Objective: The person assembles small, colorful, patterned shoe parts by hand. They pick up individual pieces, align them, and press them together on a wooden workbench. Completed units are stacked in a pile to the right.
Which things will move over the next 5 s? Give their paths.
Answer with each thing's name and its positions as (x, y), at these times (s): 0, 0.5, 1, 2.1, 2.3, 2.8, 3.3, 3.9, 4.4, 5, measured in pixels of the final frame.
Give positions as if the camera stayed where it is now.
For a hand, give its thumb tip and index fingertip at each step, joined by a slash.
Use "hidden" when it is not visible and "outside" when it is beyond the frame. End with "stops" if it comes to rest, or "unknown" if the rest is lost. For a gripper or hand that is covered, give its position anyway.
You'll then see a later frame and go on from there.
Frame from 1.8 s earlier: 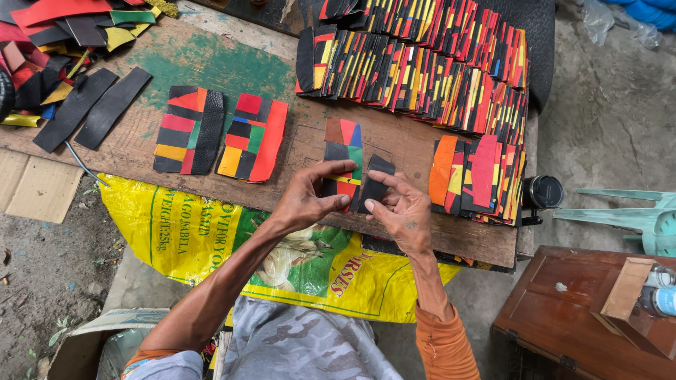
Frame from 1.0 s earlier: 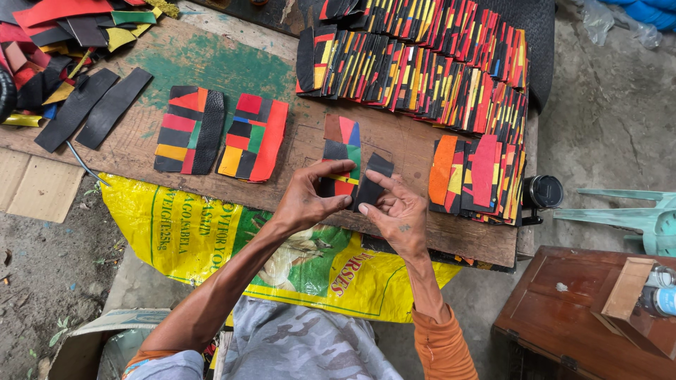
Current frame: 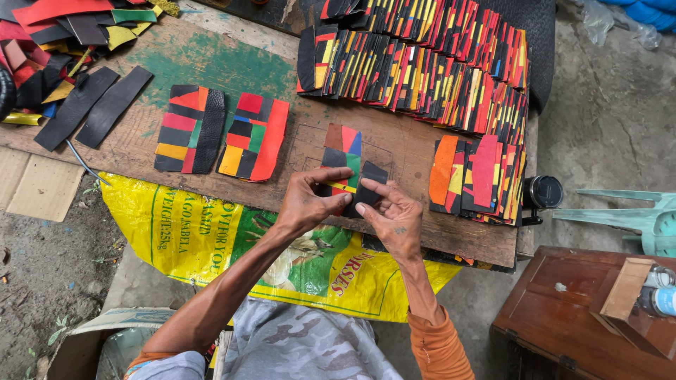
multicolored patchwork piece with brown corner: (341, 164) (342, 166) (338, 169) (338, 177) (338, 178) (339, 185) (339, 187) stops
black leather strip: (368, 189) (368, 191) (367, 186) (367, 191) (367, 191) (364, 197) (365, 199) (363, 204) (361, 206) (358, 208)

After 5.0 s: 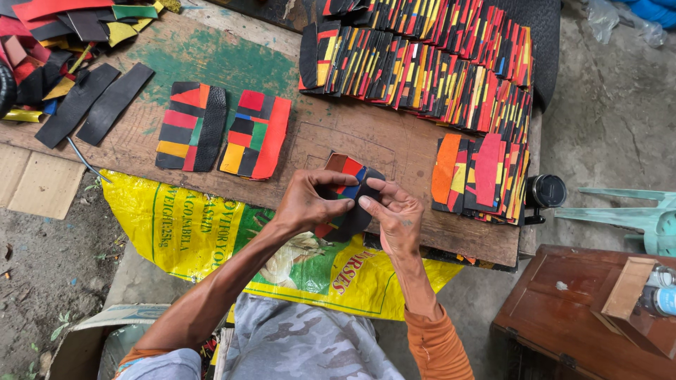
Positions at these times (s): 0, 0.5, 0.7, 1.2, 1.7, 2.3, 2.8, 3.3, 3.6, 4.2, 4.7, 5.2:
multicolored patchwork piece with brown corner: (340, 191) (341, 192) (339, 191) (340, 196) (340, 196) (339, 205) (337, 207) (337, 209) (335, 210) stops

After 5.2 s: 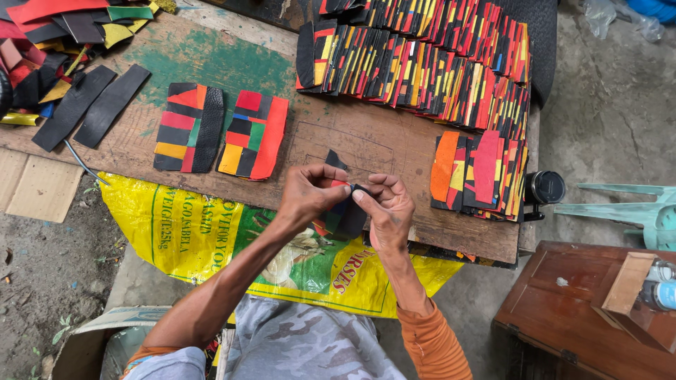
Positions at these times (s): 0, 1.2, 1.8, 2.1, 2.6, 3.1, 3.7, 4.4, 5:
multicolored patchwork piece with brown corner: (332, 211) (345, 172) stops
black leather strip: (352, 215) (363, 176) (366, 172) stops
small black triangular piece: (335, 159) hidden hidden (331, 136) (350, 133) (347, 149) (348, 144) (354, 134) (358, 130)
left hand: (349, 189)/(346, 178) (335, 183)/(347, 153) (333, 156)/(321, 153) (325, 140)/(316, 134) (352, 140)/(343, 144) (351, 145)/(347, 146) (351, 145)/(346, 147) (352, 144)/(344, 152) (356, 139)/(344, 149)
right hand: (359, 195)/(374, 178) (355, 187)/(361, 161) (365, 174)/(366, 153) (365, 173)/(370, 151) (366, 175)/(367, 150) (365, 181)/(365, 151) stops

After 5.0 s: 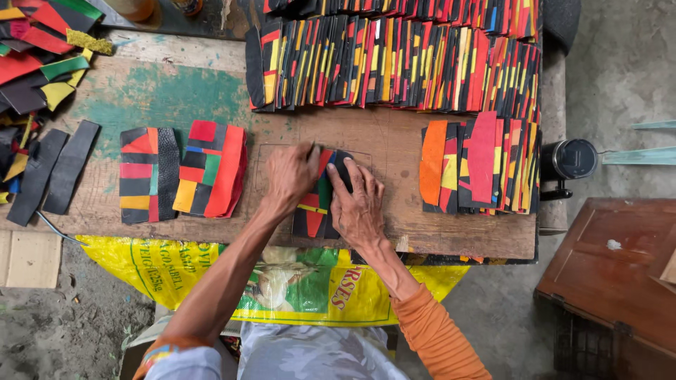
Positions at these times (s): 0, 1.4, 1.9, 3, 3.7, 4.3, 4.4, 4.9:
small black triangular piece: (315, 152) (336, 152) (335, 162) (309, 196) (310, 191) (307, 192) (295, 192) (305, 192)
left hand: (319, 158)/(311, 168) (332, 163)/(324, 168) (334, 159)/(325, 165) (316, 197)/(307, 199) (310, 195)/(302, 195) (308, 200)/(299, 197) (310, 200)/(305, 194) (298, 193)/(293, 191)

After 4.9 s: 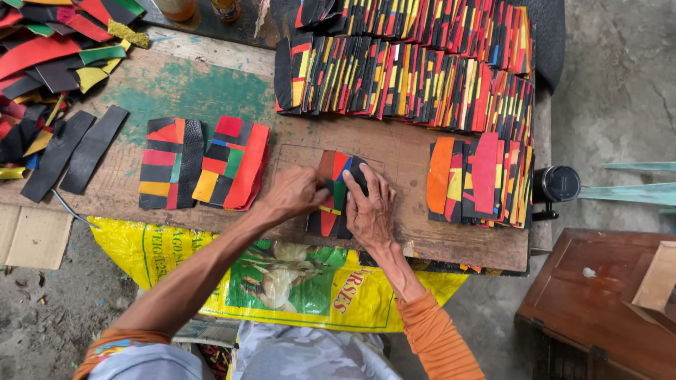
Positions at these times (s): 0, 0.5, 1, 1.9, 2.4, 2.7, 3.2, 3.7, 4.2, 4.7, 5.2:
multicolored patchwork piece with brown corner: (332, 194) (324, 196) (333, 194) (335, 199) (339, 201) (338, 202) (340, 201) (339, 201) (343, 201) (336, 212) (334, 206)
black leather strip: (353, 196) (346, 206) (349, 213) (337, 224) (337, 224) (336, 225) (334, 221) (334, 220) (341, 223) (343, 238) (346, 237)
small black triangular piece: (321, 186) (281, 193) (282, 192) (326, 188) (327, 192) (325, 193) (336, 177) (334, 175) (338, 182) (346, 199) (347, 204)
left hand: (315, 186)/(309, 184) (287, 196)/(288, 200) (290, 198)/(284, 202) (334, 184)/(323, 193) (337, 184)/(326, 192) (336, 182)/(325, 189) (338, 183)/(328, 188) (339, 183)/(326, 190) (341, 186)/(333, 191) (346, 200)/(336, 209) (350, 196)/(342, 202)
right hand: (352, 196)/(346, 171) (337, 185)/(345, 158) (349, 183)/(361, 164) (349, 199)/(350, 191) (350, 199)/(351, 192) (349, 198)/(351, 192) (350, 197)/(351, 192) (350, 201)/(350, 194) (364, 197)/(365, 179) (362, 200)/(365, 183) (363, 196)/(368, 177)

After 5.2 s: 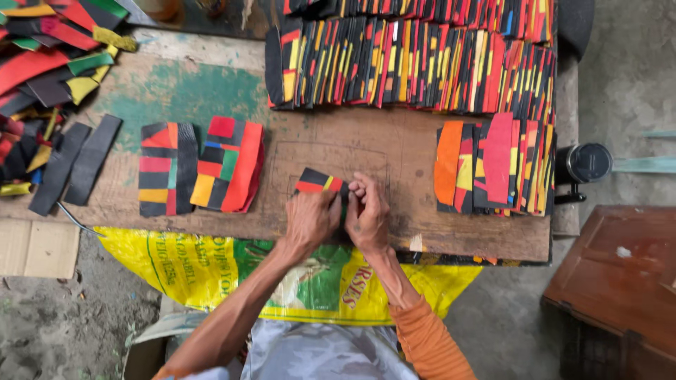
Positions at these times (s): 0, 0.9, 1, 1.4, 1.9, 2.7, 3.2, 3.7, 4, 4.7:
multicolored patchwork piece with brown corner: (323, 198) (320, 195) (320, 195) (323, 184) (321, 192) (319, 187) (320, 184) (330, 198) (349, 213) (219, 164)
black leather strip: (337, 230) (332, 224) (335, 226) (319, 209) (335, 226) (334, 220) (316, 210) (336, 219) (340, 234) (240, 171)
small black triangular piece: (339, 195) (341, 176) (341, 183) (315, 136) (342, 179) (343, 168) (295, 119) (286, 135) stops
left hand: (341, 187)/(334, 194) (339, 188)/(331, 195) (338, 189)/(331, 194) (321, 146)/(312, 150) (342, 184)/(332, 191) (340, 185)/(333, 191) (297, 124)/(287, 124) (324, 206)/(333, 171) (338, 201)/(342, 188) (205, 162)/(190, 148)
right hand: (354, 187)/(358, 167) (353, 190)/(356, 172) (352, 188)/(356, 170) (348, 188)/(346, 181) (353, 185)/(351, 173) (355, 187)/(353, 174) (342, 185)/(342, 178) (366, 185)/(364, 179) (396, 182)/(390, 187) (389, 181)/(391, 177)

